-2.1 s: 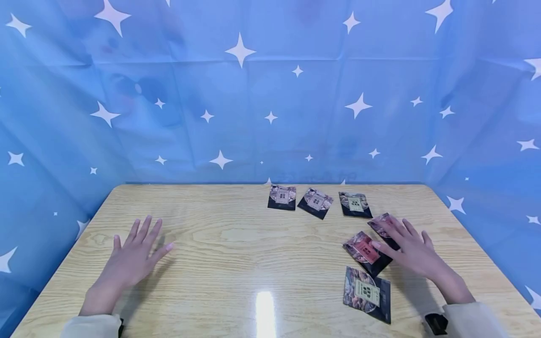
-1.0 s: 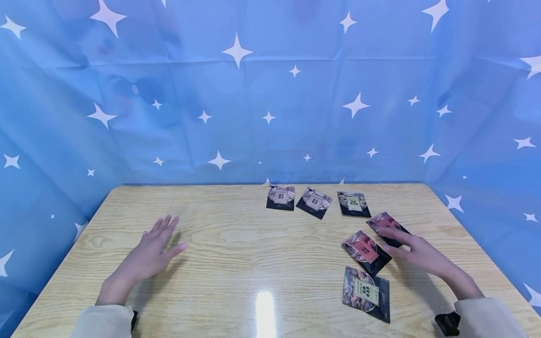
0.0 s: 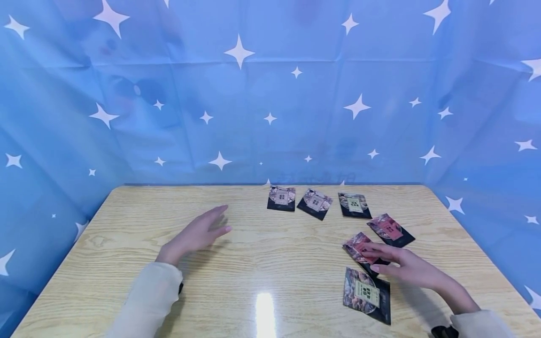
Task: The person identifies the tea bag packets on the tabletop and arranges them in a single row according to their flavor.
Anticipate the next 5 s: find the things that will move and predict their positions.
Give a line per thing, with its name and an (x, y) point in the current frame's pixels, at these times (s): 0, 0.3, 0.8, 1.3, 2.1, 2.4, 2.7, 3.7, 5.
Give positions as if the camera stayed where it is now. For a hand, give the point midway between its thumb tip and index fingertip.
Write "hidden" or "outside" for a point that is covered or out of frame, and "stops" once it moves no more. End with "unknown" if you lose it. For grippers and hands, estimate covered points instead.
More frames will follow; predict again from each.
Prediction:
pale pink and black tea packet: (281, 198) (281, 198) (281, 198) (282, 198) (264, 209) (252, 215) (240, 221) (240, 224) (221, 231)
left hand: (235, 216) (252, 210) (274, 210) (279, 212) (256, 224) (244, 233) (231, 238) (252, 221) (233, 229)

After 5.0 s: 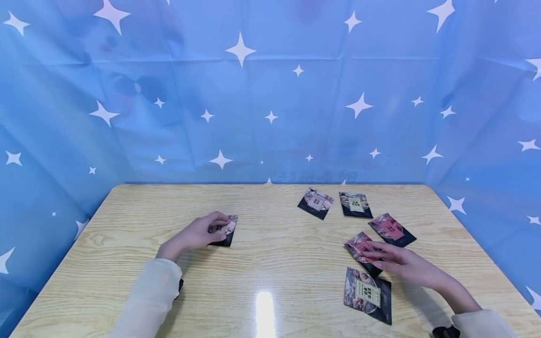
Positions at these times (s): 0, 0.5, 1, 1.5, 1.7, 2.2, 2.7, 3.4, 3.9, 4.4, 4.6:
pale pink and black tea packet: (221, 230) (198, 237) (175, 246) (171, 249) stops
left hand: (233, 228) (210, 235) (189, 243) (183, 245) (181, 245) stops

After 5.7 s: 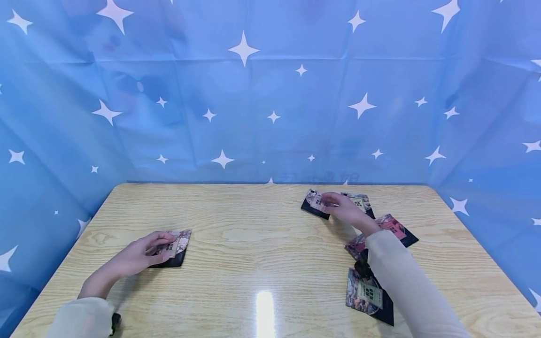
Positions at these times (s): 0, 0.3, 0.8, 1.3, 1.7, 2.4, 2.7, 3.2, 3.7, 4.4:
pale pink and black tea packet: (319, 204) (319, 204) (315, 208) (302, 215) (287, 224) (257, 236) (243, 241) (221, 246) (211, 247) (209, 248)
right hand: (329, 202) (328, 202) (324, 204) (313, 210) (298, 217) (267, 231) (253, 235) (231, 241) (221, 244) (218, 244)

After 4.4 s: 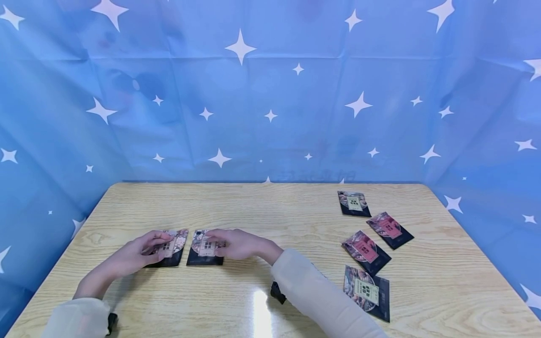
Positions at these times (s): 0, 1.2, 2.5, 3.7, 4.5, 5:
green and black tea packet: (367, 292) (367, 292) (367, 292) (362, 295) (315, 269) (313, 268)
right hand: (215, 243) (254, 225) (345, 242) (356, 276) (323, 253) (326, 261)

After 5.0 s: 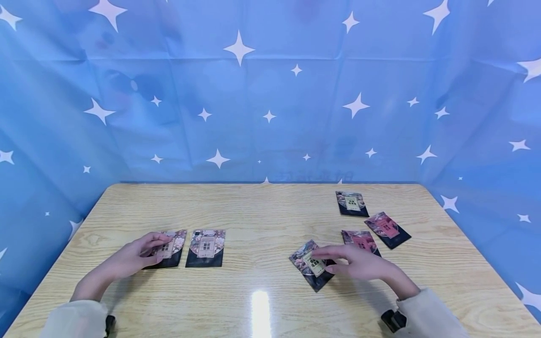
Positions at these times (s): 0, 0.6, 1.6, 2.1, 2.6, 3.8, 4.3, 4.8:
green and black tea packet: (314, 265) (305, 263) (287, 258) (270, 253) (257, 250) (248, 246) stops
right hand: (325, 261) (314, 262) (295, 261) (278, 255) (262, 251) (252, 250) (252, 249) (263, 245)

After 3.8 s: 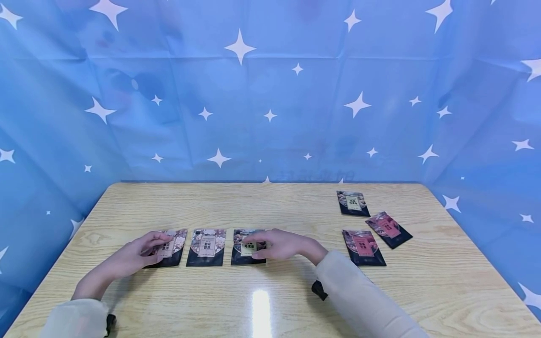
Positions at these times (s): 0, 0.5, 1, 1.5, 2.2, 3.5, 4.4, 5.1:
green and black tea packet: (353, 204) (353, 204) (353, 204) (353, 204) (353, 204) (353, 203) (338, 210) (314, 223)
right hand: (253, 249) (253, 249) (264, 244) (290, 239) (327, 223) (361, 206) (349, 213) (327, 224)

